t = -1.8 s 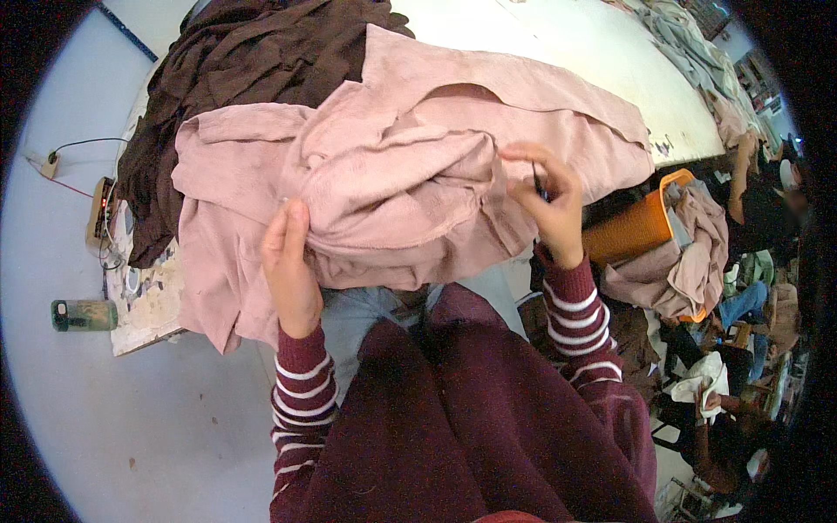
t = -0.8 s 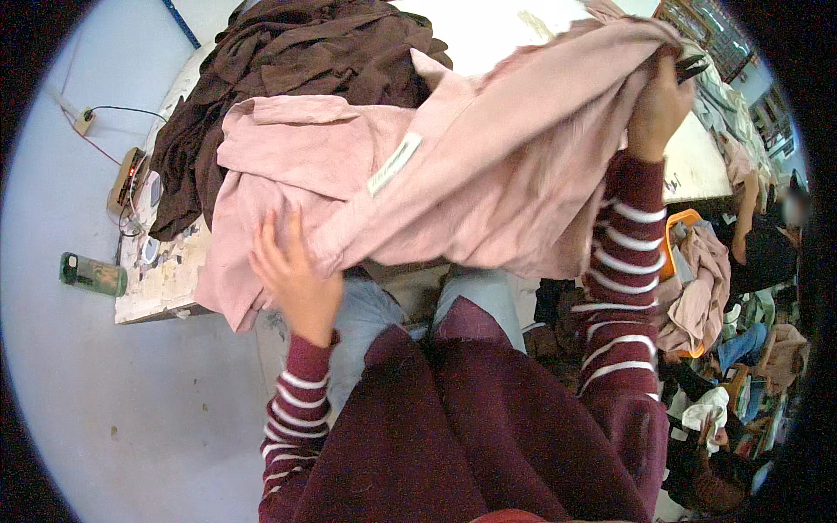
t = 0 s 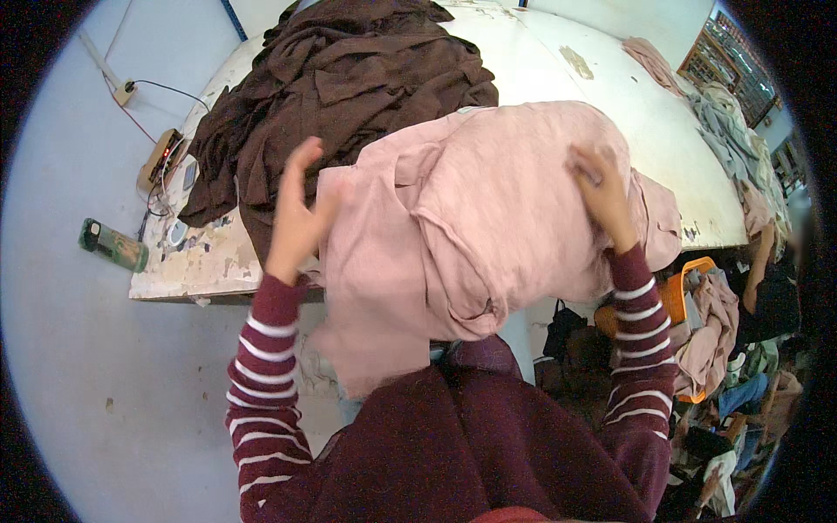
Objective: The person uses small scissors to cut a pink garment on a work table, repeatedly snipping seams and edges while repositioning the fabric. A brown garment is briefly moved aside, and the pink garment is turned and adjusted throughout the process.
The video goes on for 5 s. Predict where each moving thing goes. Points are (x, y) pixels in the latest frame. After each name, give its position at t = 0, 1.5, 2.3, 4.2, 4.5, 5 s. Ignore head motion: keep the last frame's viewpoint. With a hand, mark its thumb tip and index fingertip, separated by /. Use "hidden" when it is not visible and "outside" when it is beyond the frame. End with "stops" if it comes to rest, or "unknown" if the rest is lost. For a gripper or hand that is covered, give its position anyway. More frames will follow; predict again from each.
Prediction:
small dark thread scissors: (591, 174) (550, 238) (603, 196) (524, 247) (524, 247) (509, 235)
left hand: (343, 189)/(314, 147) (472, 232)/(466, 213) (450, 232)/(450, 220) (460, 245)/(471, 238) stops
right hand: (569, 174)/(573, 151) (528, 229)/(531, 219) (578, 183)/(579, 169) (511, 249)/(522, 241) (510, 245)/(521, 237) (491, 238)/(503, 228)

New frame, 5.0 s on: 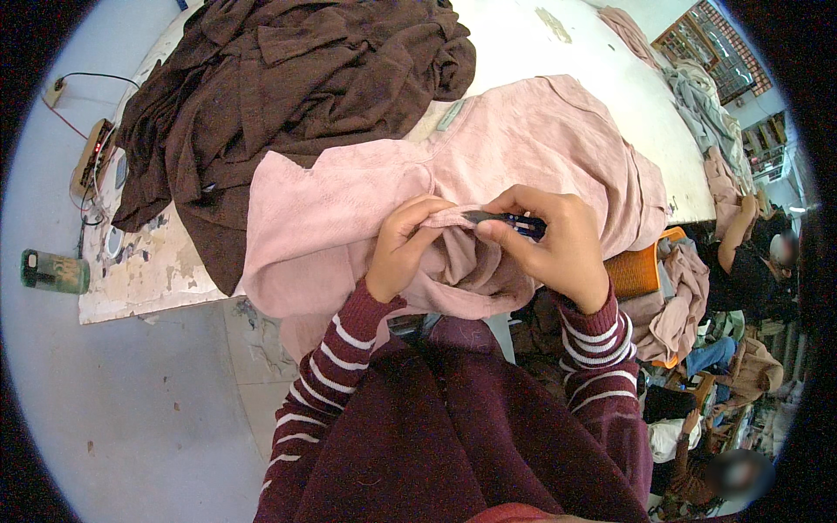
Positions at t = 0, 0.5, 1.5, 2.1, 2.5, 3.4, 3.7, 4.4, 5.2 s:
pink garment: (458, 194) (462, 195) (458, 192) (458, 192) (454, 195) (461, 207) (460, 213) (462, 214) (452, 216)
small dark thread scissors: (506, 222) (529, 218) (505, 222) (505, 206) (521, 209) (615, 191) (557, 251) (465, 282) (448, 275)
left hand: (443, 225)/(454, 216) (443, 221)/(449, 223) (427, 198)/(441, 225) (428, 197)/(444, 224) (407, 202)/(415, 191) (401, 239)/(394, 234) (408, 251)/(398, 240) (399, 268)/(398, 268) (395, 261)/(397, 271)
right hand: (485, 227)/(497, 213) (495, 227)/(487, 205) (487, 231)/(498, 210) (488, 214)/(487, 200) (489, 205)/(486, 198) (590, 174)/(585, 172) (528, 239)/(532, 217) (450, 289)/(454, 255) (433, 279)/(441, 260)

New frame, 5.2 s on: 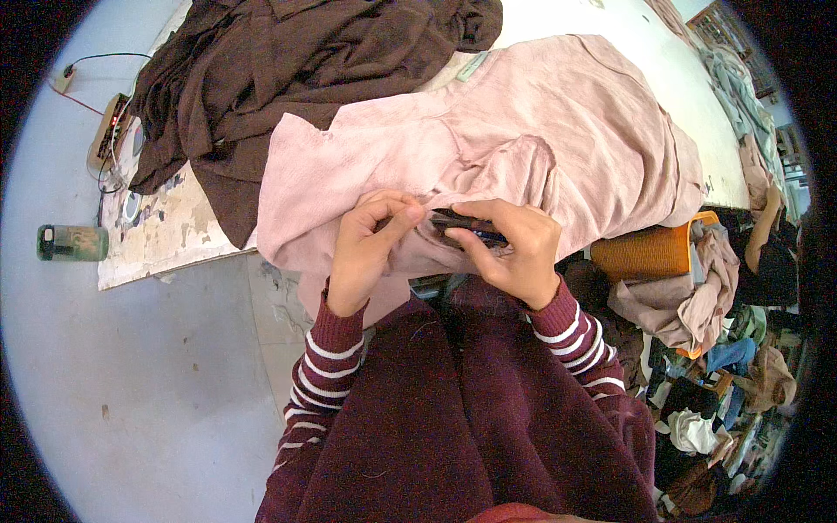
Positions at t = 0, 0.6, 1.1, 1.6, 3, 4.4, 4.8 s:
pink garment: (477, 166) (478, 166) (476, 164) (491, 161) (515, 167) (511, 165) (505, 169)
small dark thread scissors: (471, 228) (471, 226) (506, 214) (531, 198) (493, 272) (480, 293) (467, 292)
left hand: (415, 212)/(418, 223) (417, 209)/(421, 224) (466, 252)/(434, 231) (446, 247)/(441, 242) (432, 238)/(413, 227) (427, 224)/(410, 222) (414, 223)/(412, 217)
right hand: (455, 232)/(464, 211) (458, 230)/(466, 207) (483, 223)/(486, 210) (488, 205)/(502, 194) (476, 251)/(464, 234) (464, 280)/(459, 263) (449, 299)/(454, 261)

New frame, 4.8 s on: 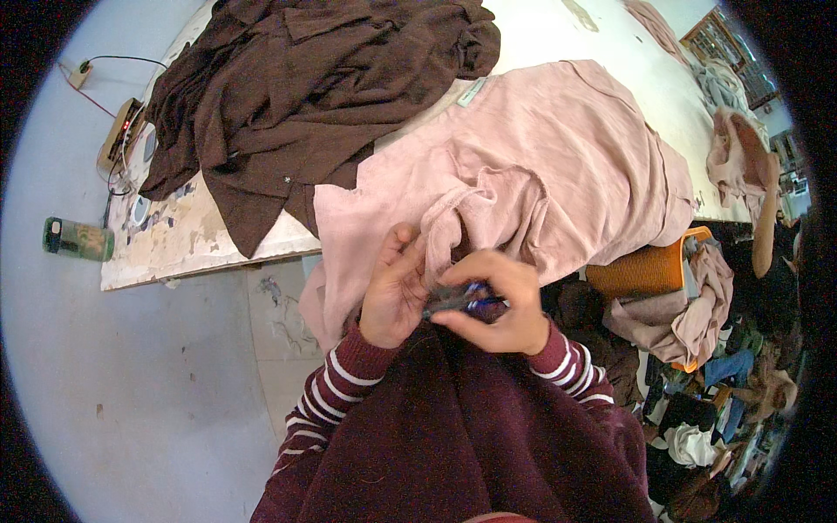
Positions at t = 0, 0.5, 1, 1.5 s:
pink garment: (500, 190) (503, 189) (482, 186) (485, 185)
small dark thread scissors: (463, 302) (582, 205) (535, 202) (551, 201)
left hand: (415, 239)/(413, 234) (349, 204)/(341, 191) (457, 226)/(417, 161) (436, 228)/(438, 220)
right hand: (446, 309)/(451, 273) (520, 202)/(513, 197) (503, 208)/(495, 188) (505, 226)/(496, 191)

